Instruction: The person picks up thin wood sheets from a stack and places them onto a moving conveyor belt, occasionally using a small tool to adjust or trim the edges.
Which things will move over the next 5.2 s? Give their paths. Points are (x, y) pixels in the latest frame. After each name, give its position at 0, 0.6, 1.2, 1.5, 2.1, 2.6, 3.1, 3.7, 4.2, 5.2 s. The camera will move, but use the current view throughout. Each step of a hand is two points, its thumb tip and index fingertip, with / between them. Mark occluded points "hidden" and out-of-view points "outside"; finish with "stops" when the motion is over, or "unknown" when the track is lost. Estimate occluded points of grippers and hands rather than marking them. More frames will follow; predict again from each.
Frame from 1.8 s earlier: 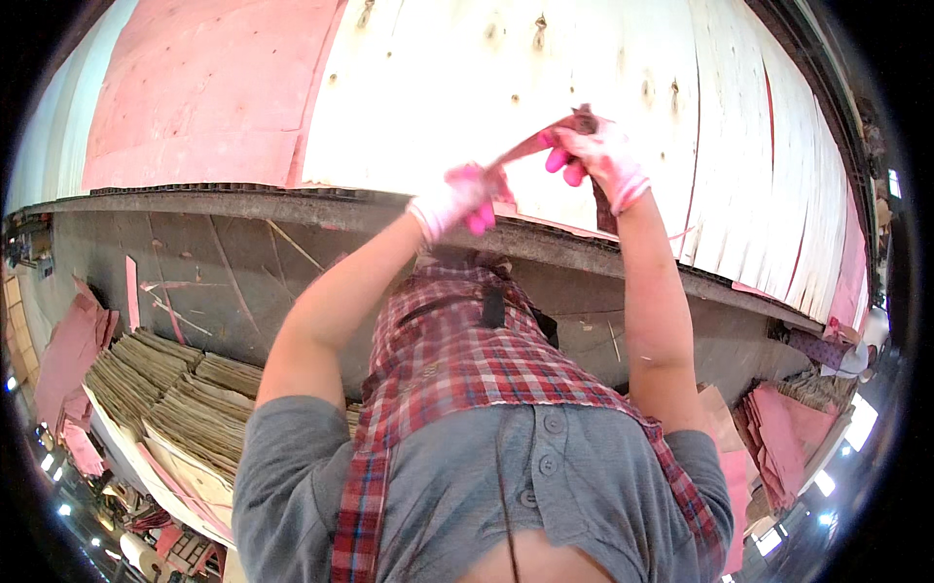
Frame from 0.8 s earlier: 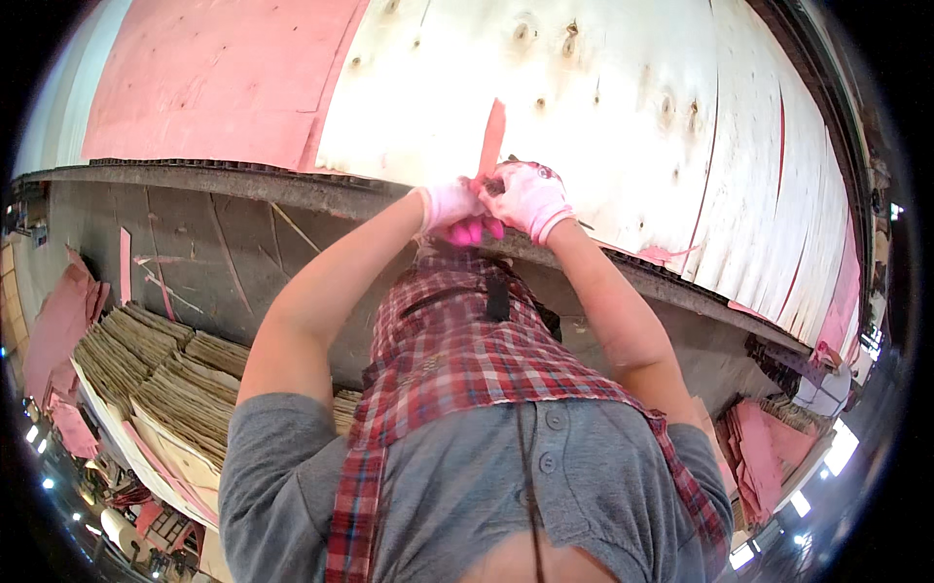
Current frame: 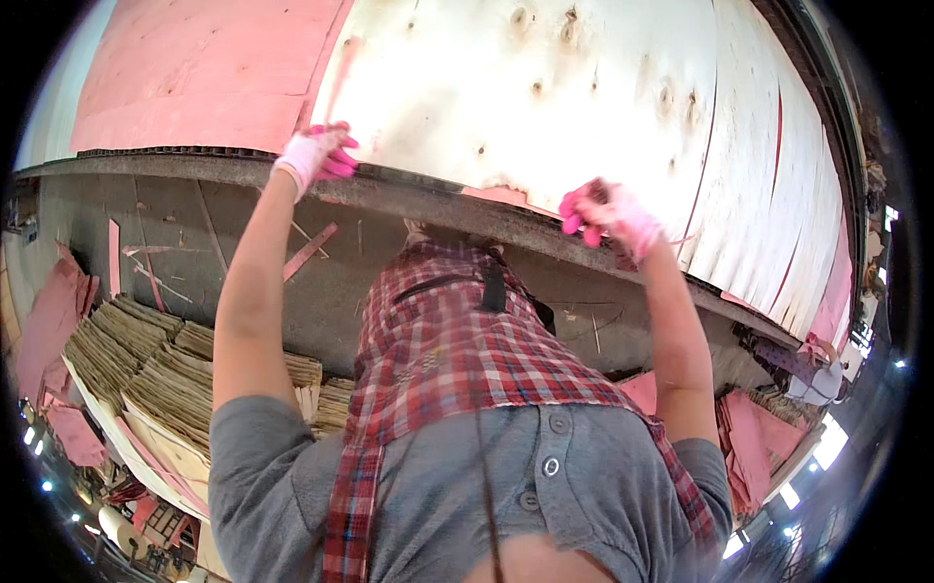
small dark trimming knife: (613, 222) (538, 218) (509, 199) (524, 203) (557, 168) (477, 174) (458, 161) (446, 200) (480, 219) (551, 195)
tapered pink veneer strip: (336, 95) (476, 170) (452, 179) (459, 181) (465, 146) (409, 162) (412, 169) (399, 161) (409, 215) (528, 206)
left hand: (348, 134)/(351, 137) (453, 128)/(448, 109) (420, 93)/(430, 71) (428, 101)/(414, 109) (407, 88)/(442, 117) (390, 138)/(402, 129) (441, 211)/(452, 209) (416, 208)/(413, 226) (266, 116)/(286, 126) (450, 119)/(463, 145)
right hand: (574, 202)/(570, 207) (506, 193)/(493, 182) (475, 213)/(473, 204) (487, 211)/(489, 211) (511, 183)/(503, 168) (450, 178)/(447, 175) (417, 149)/(413, 146) (405, 185)/(398, 176) (448, 234)/(442, 224) (542, 206)/(541, 201)

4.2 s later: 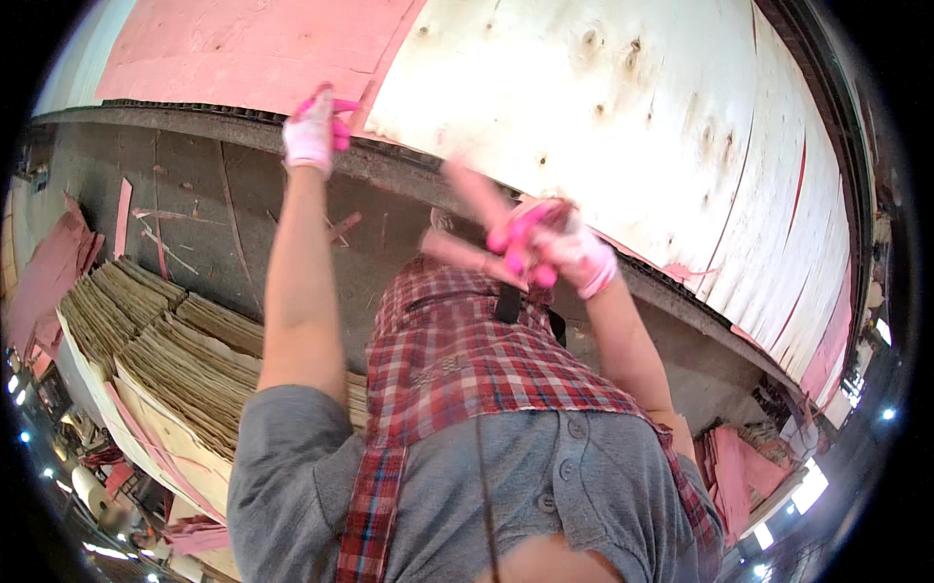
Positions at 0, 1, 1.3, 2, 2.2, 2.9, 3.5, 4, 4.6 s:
small dark trimming knife: (555, 226) (596, 213) (578, 192) (592, 229) (600, 246) (702, 374) (659, 328) (586, 219) (427, 300)
tapered pink veneer strip: (485, 211) (582, 219) (584, 207) (597, 216) (597, 228) (607, 224) (611, 232) hidden hidden
left hand: (332, 88)/(349, 103) (518, 125)/(525, 153) (550, 233)/(571, 200) (535, 232)/(558, 202) (531, 230)/(555, 206) (545, 243)/(564, 204) (543, 241)/(561, 209) (456, 206)/(460, 188) (369, 447)/(369, 439)
right hand: (524, 236)/(514, 226) (587, 223)/(586, 218) (573, 200)/(579, 190) (585, 229)/(599, 225) (604, 253)/(604, 241) (715, 322)/(708, 325) (693, 307)/(684, 300) (592, 176)/(570, 156) (437, 318)/(429, 304)

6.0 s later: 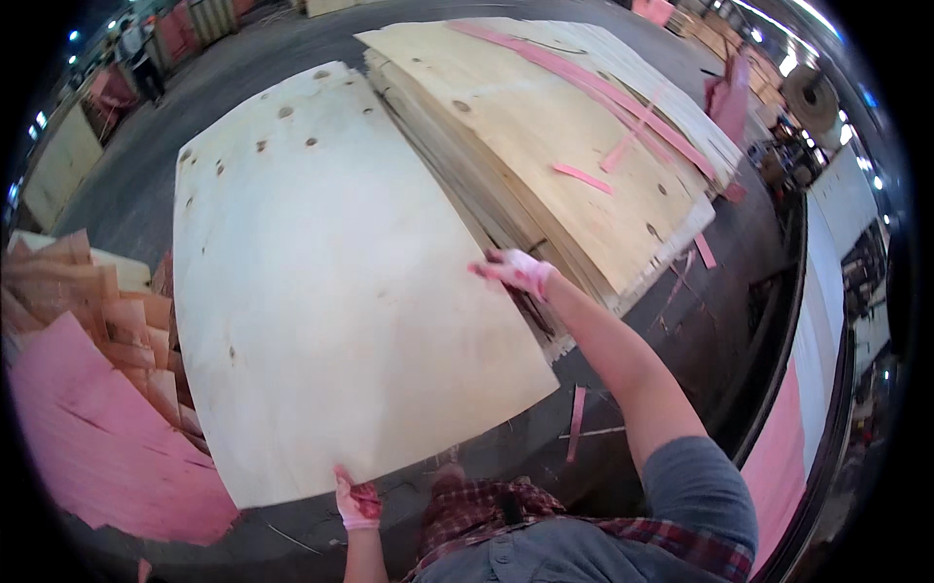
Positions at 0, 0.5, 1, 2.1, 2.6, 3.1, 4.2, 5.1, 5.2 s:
small dark trimming knife: (511, 280) (675, 471) (748, 578) outside (616, 556) (596, 562) (644, 564) (646, 573) (639, 577)
pale knotted wood sheet: (328, 277) (536, 322) (824, 474) (731, 576) (714, 579) (744, 534) (742, 545) (732, 528) (732, 528)
left hand: (339, 481)/(344, 467) (422, 478)/(429, 469) (627, 432)/(633, 431) (728, 479)/(710, 482) (667, 543)/(654, 540) (755, 392)/(751, 378) (731, 459)/(730, 461) (697, 523)/(697, 517) (713, 517)/(708, 515)
right hand: (473, 277)/(488, 274) (644, 398)/(633, 385) (754, 562)/(757, 558) outside (628, 563)/(624, 559) (619, 575)/(601, 574) (657, 557)/(643, 559) (652, 570)/(647, 565) (644, 570)/(636, 570)

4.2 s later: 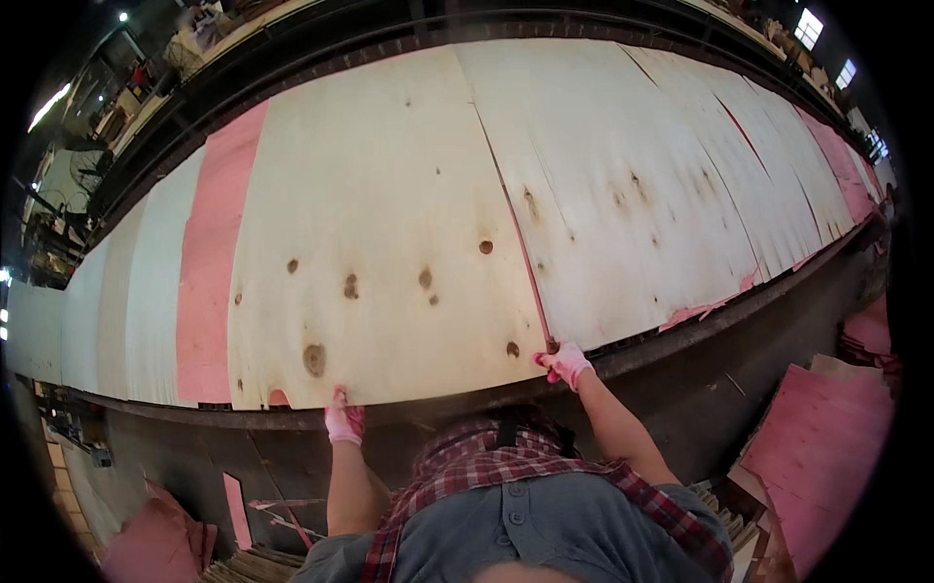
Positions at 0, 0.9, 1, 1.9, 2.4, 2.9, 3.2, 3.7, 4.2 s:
small dark trimming knife: (555, 354) (562, 341) (580, 356) (519, 522) (493, 571) outside outside (463, 578) (453, 485)
pale knotted wood sheet: (379, 219) (380, 264) stops
short pink veneer strip: outside outside outside outside outside outside outside outside (446, 523)
left hand: (343, 387)/(341, 377) (463, 374)/(451, 370) (440, 375)/(440, 374) outside outside outside outside outside/(495, 579) (472, 501)/(473, 491)
right hand: (538, 357)/(545, 353) (552, 340)/(553, 350) (571, 362)/(577, 368) (523, 530)/(525, 523) (490, 581)/(495, 573) outside outside outside (432, 502)/(442, 471)

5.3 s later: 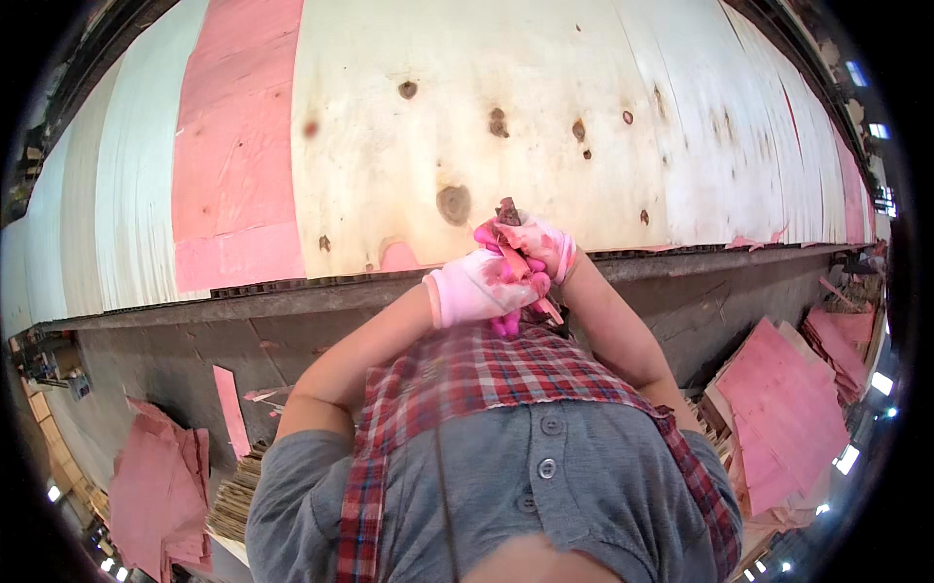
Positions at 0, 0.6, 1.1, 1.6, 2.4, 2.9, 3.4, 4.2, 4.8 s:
small dark trimming knife: (514, 233) (541, 200) (543, 208) (484, 167) (623, 197) (647, 158) (649, 122) (395, 269) (459, 292)
short pink veneer strip: (518, 267) (538, 220) (516, 181) (415, 207) (372, 188) (367, 193) (371, 185) (349, 186) (342, 297)
tiny pink veneer patch: hidden hidden hidden hidden (617, 153) (628, 123) (627, 115) (607, 106) (607, 106)
left hand: (537, 288)/(541, 283) (543, 240)/(544, 228) (524, 191)/(528, 190) (422, 213)/(411, 227) (392, 167)/(398, 173) (379, 177)/(382, 186) (383, 175)/(386, 186) (348, 157)/(384, 170) (363, 302)/(375, 316)
right hand: (494, 220)/(483, 221) (523, 171)/(507, 184) (540, 150)/(519, 140) (472, 182)/(474, 151) (634, 156)/(635, 152) (640, 124)/(641, 122) (643, 122)/(649, 116) (377, 244)/(386, 239) (437, 288)/(444, 284)

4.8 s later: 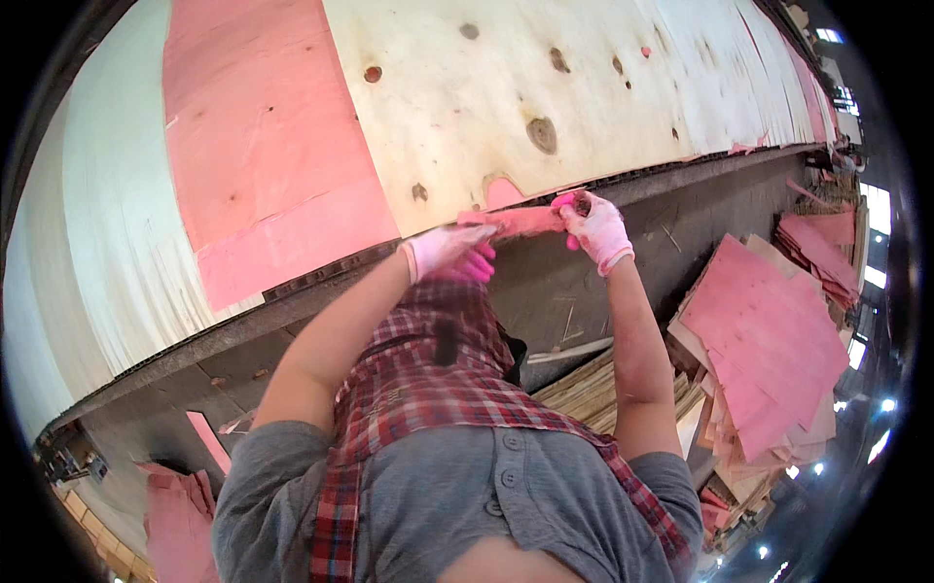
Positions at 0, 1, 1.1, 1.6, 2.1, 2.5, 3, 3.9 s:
small dark trimming knife: (584, 208) (603, 189) (600, 184) (583, 193) (520, 180) (549, 272) (371, 280) (273, 371)
short pink veneer strip: (518, 222) (564, 195) (561, 193) (538, 206) (502, 198) (494, 191) (494, 191) hidden
left hand: (490, 234)/(491, 249) (414, 190)/(421, 173) (410, 186)/(421, 169) (418, 196)/(418, 178) (450, 215)/(441, 170) (417, 157)/(427, 152) (290, 406)/(310, 400) (358, 440)/(364, 428)
right hand: (565, 207)/(563, 205) (584, 185)/(579, 185) (583, 182)/(581, 183) (558, 189)/(565, 186) (513, 180)/(512, 167) (586, 223)/(566, 221) (324, 281)/(331, 285) (222, 352)/(230, 361)

